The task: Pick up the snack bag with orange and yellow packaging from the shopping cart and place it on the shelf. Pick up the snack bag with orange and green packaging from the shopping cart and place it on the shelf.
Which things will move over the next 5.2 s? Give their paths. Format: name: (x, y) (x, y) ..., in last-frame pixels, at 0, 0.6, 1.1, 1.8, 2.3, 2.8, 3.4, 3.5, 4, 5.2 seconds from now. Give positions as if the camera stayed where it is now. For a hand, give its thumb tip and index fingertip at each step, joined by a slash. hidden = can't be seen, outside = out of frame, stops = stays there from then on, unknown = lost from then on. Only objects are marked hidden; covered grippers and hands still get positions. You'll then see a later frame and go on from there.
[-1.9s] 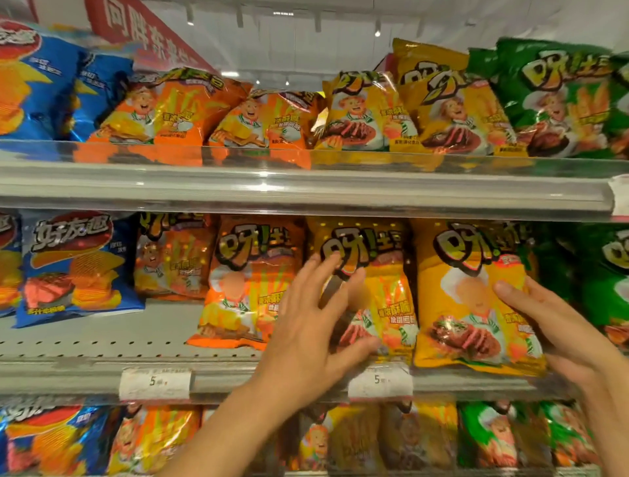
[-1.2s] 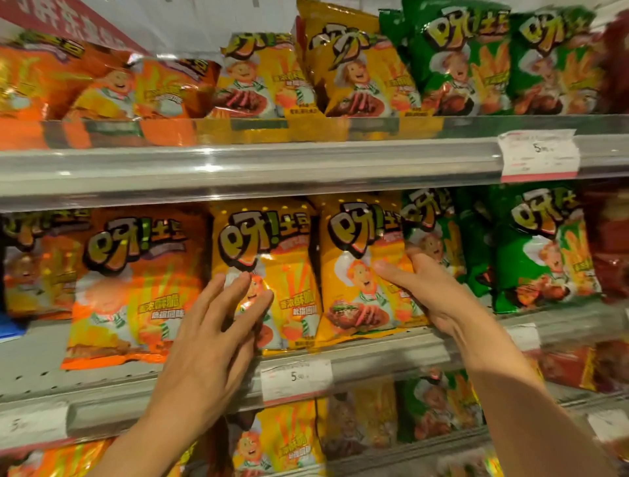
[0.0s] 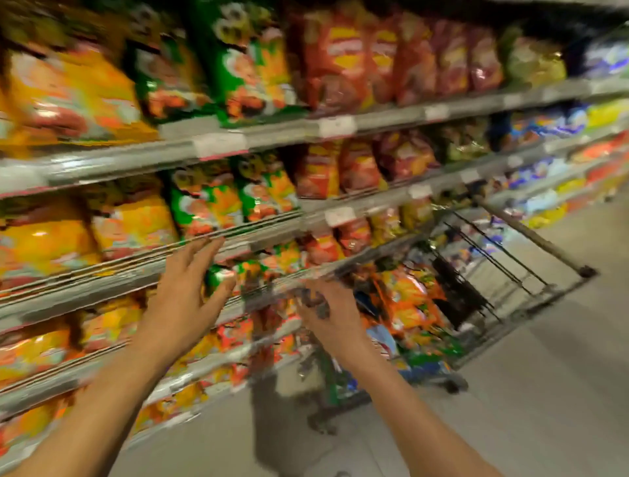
orange snack bag: (405, 295) (405, 295) (406, 291) (385, 305) (380, 274) (365, 248) (166, 189) (113, 175) (15, 99) (8, 77)
green snack bag: (432, 344) (432, 344) (434, 343) (432, 354) (440, 299) (418, 243) (262, 177) (230, 151) (168, 74) (172, 71)
left hand: (242, 281)/(233, 246) (399, 302)/(391, 291) (399, 278)/(393, 264) (388, 291)/(386, 285) (392, 267)/(377, 252) (371, 232)/(356, 208) (159, 194)/(105, 142) (106, 177)/(33, 121) (10, 104)/outside outside
right hand: (306, 309)/(311, 290) (437, 320)/(436, 312) (415, 326)/(417, 337) (418, 333)/(423, 347) (441, 288)/(450, 295) (441, 240)/(435, 241) (257, 174)/(269, 164) (227, 143)/(241, 132) (157, 48)/(175, 48) (160, 56)/(174, 53)

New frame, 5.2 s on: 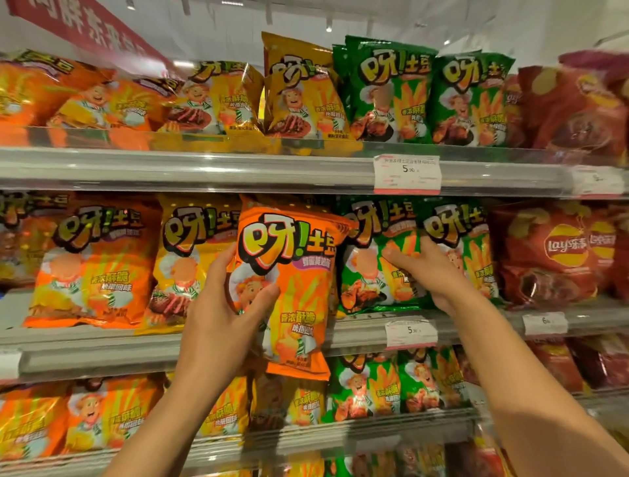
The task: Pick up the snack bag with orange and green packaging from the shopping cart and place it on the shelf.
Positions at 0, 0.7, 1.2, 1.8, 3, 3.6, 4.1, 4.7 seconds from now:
orange snack bag: (287, 285) (282, 288) (109, 313) outside outside outside outside hidden
left hand: (275, 288)/(244, 241) (267, 286)/(230, 247) (97, 313)/(50, 270) outside outside outside (85, 320)/(85, 277) outside
right hand: (382, 248)/(390, 243) (396, 245)/(403, 225) (209, 284)/(210, 267) (48, 311)/(52, 285) (43, 297)/(71, 261) (27, 311)/(75, 289) (85, 334)/(111, 286) outside

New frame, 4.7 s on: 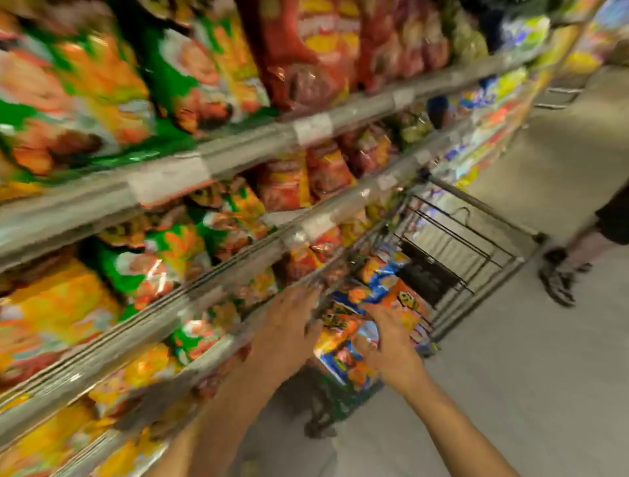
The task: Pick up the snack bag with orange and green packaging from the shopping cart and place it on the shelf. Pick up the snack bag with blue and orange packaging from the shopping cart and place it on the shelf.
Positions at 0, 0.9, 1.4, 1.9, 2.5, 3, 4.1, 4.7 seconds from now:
blue chip bag: (352, 356) (352, 356) (364, 358) (375, 353) (380, 321) (352, 336) hidden hidden
orange snack bag: (405, 307) (405, 307) (399, 308) (396, 303) (420, 279) (417, 278) hidden hidden
left hand: (320, 319)/(317, 284) (329, 328)/(324, 321) (357, 346)/(348, 339) (381, 341)/(366, 339) (371, 327)/(367, 313) (338, 330)/(338, 330) unknown
right hand: (357, 343)/(360, 316) (392, 312)/(398, 313) (398, 304)/(401, 320) (391, 299)/(389, 310) (408, 284)/(411, 284) (411, 299)/(414, 269) unknown

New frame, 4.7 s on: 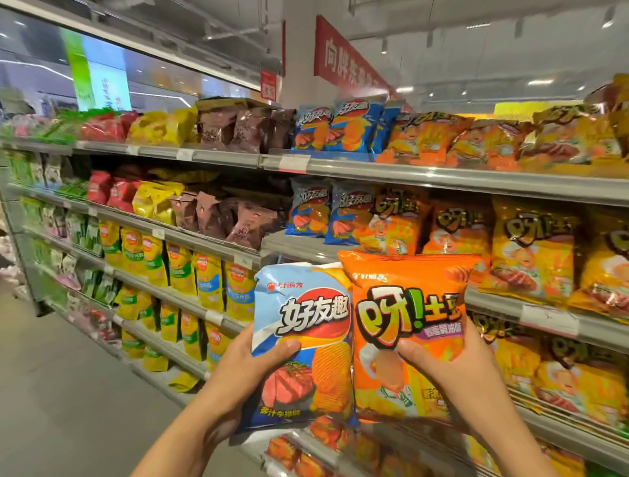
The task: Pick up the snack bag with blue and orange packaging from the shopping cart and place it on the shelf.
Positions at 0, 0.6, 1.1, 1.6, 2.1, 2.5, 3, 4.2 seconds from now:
blue chip bag: (300, 346) (322, 263) (332, 222) (346, 225) (350, 226) (340, 217) (333, 209) (333, 209)
orange snack bag: (408, 334) (398, 257) (400, 242) (393, 240) (386, 236) (386, 241) (428, 198) (430, 142)
left hand: (298, 343)/(297, 318) (318, 252)/(317, 241) (325, 210)/(327, 206) (336, 217)/(334, 219) (338, 220)/(330, 217) (350, 226)/(350, 207) (378, 172)/(382, 156) (382, 156)/(386, 143)
right hand: (402, 344)/(424, 306) (389, 250)/(409, 237) (382, 231)/(416, 227) (372, 228)/(403, 228) (366, 224)/(397, 223) (375, 232)/(398, 223) (410, 188)/(429, 175) (413, 125)/(450, 118)

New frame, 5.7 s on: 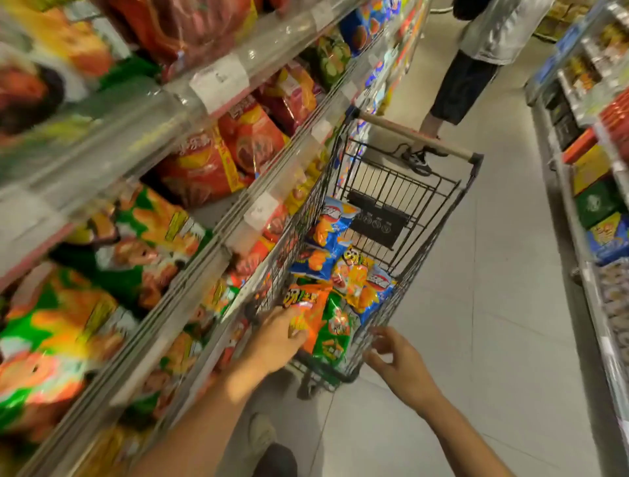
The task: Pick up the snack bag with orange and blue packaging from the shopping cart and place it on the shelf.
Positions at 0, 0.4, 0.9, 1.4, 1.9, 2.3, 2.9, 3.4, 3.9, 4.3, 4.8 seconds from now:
orange snack bag: (305, 310) (305, 310) (304, 320) (303, 331) (314, 300) (319, 300) (351, 330) outside hidden hidden hidden
blue chip bag: (334, 221) (334, 221) (337, 217) (338, 220) (371, 221) (430, 216) (436, 257) (423, 452) hidden hidden hidden
left hand: (305, 333)/(302, 315) (303, 304)/(296, 294) unknown
right hand: (364, 357)/(368, 338) (354, 296)/(364, 284) (325, 233)/(342, 236) (327, 233)/(337, 236) (363, 241)/(370, 236) (419, 245)/(426, 228) (436, 297)/(431, 254) outside/(428, 434) unknown

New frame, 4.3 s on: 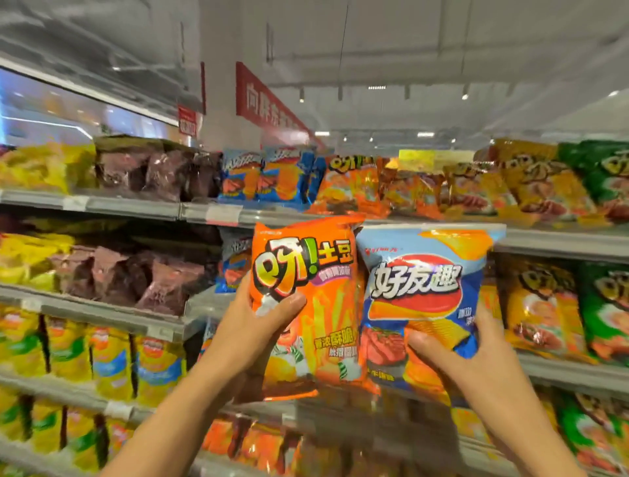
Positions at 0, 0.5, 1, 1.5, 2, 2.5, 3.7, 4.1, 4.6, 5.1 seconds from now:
orange snack bag: (307, 307) (359, 175) (418, 157) (423, 189) (422, 185) (424, 191) hidden (365, 182) stops
blue chip bag: (423, 307) (465, 176) (522, 169) (527, 178) (523, 168) (524, 165) (372, 165) (271, 210) (219, 283) (235, 272)
left hand: (307, 290)/(290, 258) (356, 159)/(350, 150) (420, 142)/(391, 121) (428, 176)/(414, 146) (439, 208)/(444, 191) (431, 214)/(426, 165) (300, 200)/(302, 184) (211, 224)/(216, 213) (202, 294)/(206, 278) (215, 274)/(199, 245)
right hand: (415, 331)/(439, 288) (442, 180)/(464, 162) (499, 168)/(523, 151) (516, 170)/(527, 157) (512, 165)/(522, 151) (507, 157)/(528, 143) (350, 162)/(360, 152) (241, 222)/(258, 196) (220, 251)/(230, 252) (241, 237)/(248, 238)

